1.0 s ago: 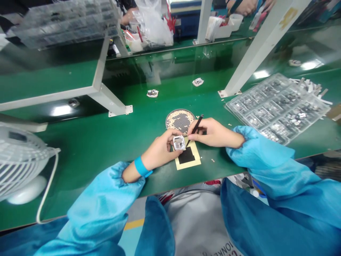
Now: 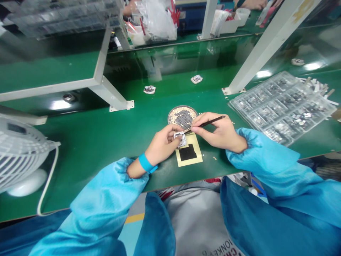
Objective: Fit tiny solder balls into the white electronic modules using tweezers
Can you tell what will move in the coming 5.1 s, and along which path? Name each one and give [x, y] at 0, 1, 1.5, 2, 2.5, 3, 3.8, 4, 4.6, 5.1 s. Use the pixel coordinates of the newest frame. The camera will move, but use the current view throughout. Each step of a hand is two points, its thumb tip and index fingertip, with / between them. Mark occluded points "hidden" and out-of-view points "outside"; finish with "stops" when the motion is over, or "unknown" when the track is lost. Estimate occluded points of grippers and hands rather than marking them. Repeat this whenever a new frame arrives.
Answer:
black tweezers: [205, 124] [204, 126] [204, 127] [205, 126] [205, 128] [209, 127] [219, 118] [292, 102] [308, 117] [275, 100]
left hand: [183, 138]/[182, 132] [183, 138]/[181, 132] [183, 137]/[181, 131] [183, 139]/[180, 130] [186, 143]/[184, 132] [185, 143]/[184, 129] [184, 140]/[178, 129] [187, 139]/[177, 128] [188, 137]/[183, 134] [185, 131]/[181, 134]
right hand: [193, 131]/[194, 128] [193, 133]/[194, 130] [192, 134]/[193, 132] [194, 134]/[190, 128] [192, 138]/[192, 132] [196, 134]/[196, 131] [213, 123]/[208, 129] [279, 97]/[267, 110] [296, 122]/[306, 117] [259, 107]/[256, 102]

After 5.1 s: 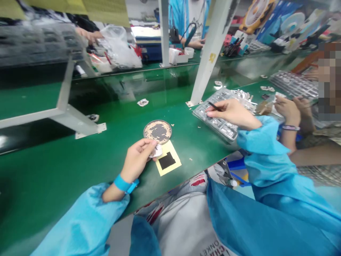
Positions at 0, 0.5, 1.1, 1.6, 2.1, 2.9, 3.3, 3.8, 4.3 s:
black tweezers: [215, 107] [161, 126] [159, 130] [160, 130] [161, 131] [160, 133] [158, 134] [162, 130] [162, 129]
white plastic module housing: [156, 150] [143, 138] [144, 137] stops
small circuit board: [210, 110] [145, 135] [148, 136] stops
left hand: [159, 142]/[157, 145] [150, 143]/[147, 131] [154, 143]/[148, 130] [154, 143]/[149, 131] [153, 142]/[149, 132] [154, 143]/[151, 133] [155, 142]/[155, 136] [155, 140]/[154, 136] [154, 138]/[151, 129]
right hand: [208, 113]/[207, 110] [154, 133]/[158, 134] [152, 134]/[159, 139] [152, 134]/[160, 140] [152, 135]/[159, 139] [151, 141]/[154, 132] [147, 141]/[156, 137] [146, 139]/[157, 136] [147, 137]/[154, 135]

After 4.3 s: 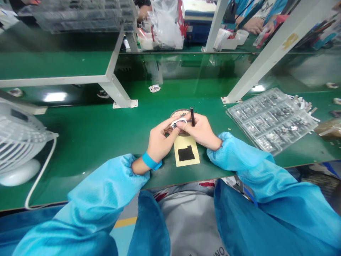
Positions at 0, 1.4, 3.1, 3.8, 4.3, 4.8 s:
black tweezers: [193, 120] [190, 127] [213, 102] [198, 129] [202, 127] [210, 127]
white plastic module housing: [178, 124] [179, 128] [161, 90] stops
white plastic module housing: [155, 88] [155, 88] hidden [179, 134] [178, 142] [178, 143]
small circuit board: [178, 124] [179, 128] [161, 89] stops
left hand: [182, 127]/[180, 116] [177, 133]/[182, 123] unknown
right hand: [176, 123]/[181, 124] [182, 131]/[182, 129] [205, 106]/[210, 112] [192, 136]/[192, 131] [194, 135]/[197, 131] [198, 135]/[202, 129]

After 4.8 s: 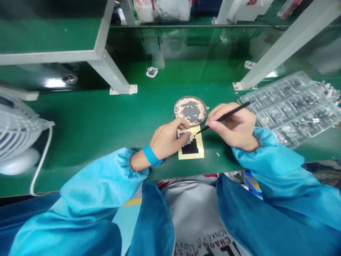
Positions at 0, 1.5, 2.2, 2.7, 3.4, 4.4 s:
black tweezers: [222, 118] [211, 123] [208, 123] [208, 122] outside [223, 95]
white plastic module housing: [184, 137] [184, 138] [185, 138] [187, 138] [192, 137] [180, 129]
small circuit board: hidden hidden hidden hidden outside [210, 95]
left hand: [188, 135]/[187, 129] [183, 137]/[189, 128] [182, 135]/[188, 128] [183, 137]/[188, 128] [189, 138]/[189, 131] [185, 123]/[182, 119]
right hand: [208, 127]/[212, 120] [198, 134]/[198, 128] [197, 135]/[198, 127] [201, 131]/[202, 127] [333, 106]/[327, 114] [207, 101]/[210, 92]

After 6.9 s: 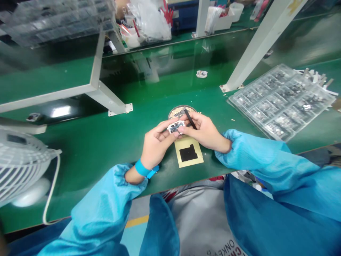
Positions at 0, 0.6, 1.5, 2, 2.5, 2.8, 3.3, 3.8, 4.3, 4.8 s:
black tweezers: [191, 121] [193, 123] [205, 130] [203, 129] [199, 129] [197, 131] [204, 131] [198, 124] stops
white plastic module housing: [176, 127] [177, 130] [169, 124] [168, 124] [165, 122] [161, 121] [171, 125] [180, 141] stops
small circuit board: [177, 127] [177, 130] [169, 125] [168, 125] [164, 124] [160, 124] [171, 126] [180, 141] stops
left hand: [180, 134]/[178, 119] [175, 131]/[179, 121] [168, 127]/[167, 119] [167, 127]/[166, 119] [165, 125]/[163, 118] [164, 124]/[159, 119] [170, 124]/[170, 118] [180, 133]/[185, 131] stops
right hand: [178, 131]/[178, 121] [177, 132]/[181, 126] [190, 138]/[192, 133] [189, 137]/[191, 132] [187, 135]/[188, 132] [186, 138]/[188, 131] [189, 140]/[191, 134] [190, 132]/[193, 123] [190, 133]/[195, 123] [189, 130]/[193, 123]

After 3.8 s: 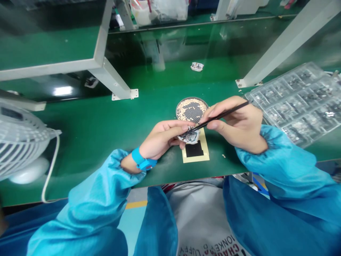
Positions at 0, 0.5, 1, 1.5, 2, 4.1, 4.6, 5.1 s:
black tweezers: [215, 119] [216, 117] [213, 117] [203, 120] [210, 118] hidden [232, 122] [238, 120]
white plastic module housing: [190, 135] [190, 135] [190, 136] [193, 144] [194, 142] [193, 134] [190, 123] [183, 117]
small circuit board: [190, 136] [190, 135] [190, 136] [193, 144] [194, 142] [192, 133] [190, 123] [183, 117]
left hand: [191, 127]/[196, 125] [188, 125]/[196, 125] [189, 127]/[197, 126] [194, 133]/[202, 132] [196, 135]/[200, 131] [189, 123]/[196, 129] [184, 118]/[192, 111] [182, 115]/[182, 111]
right hand: [205, 128]/[209, 117] [205, 128]/[211, 118] [204, 125]/[209, 117] [197, 115]/[201, 117] [201, 122]/[207, 117] unknown

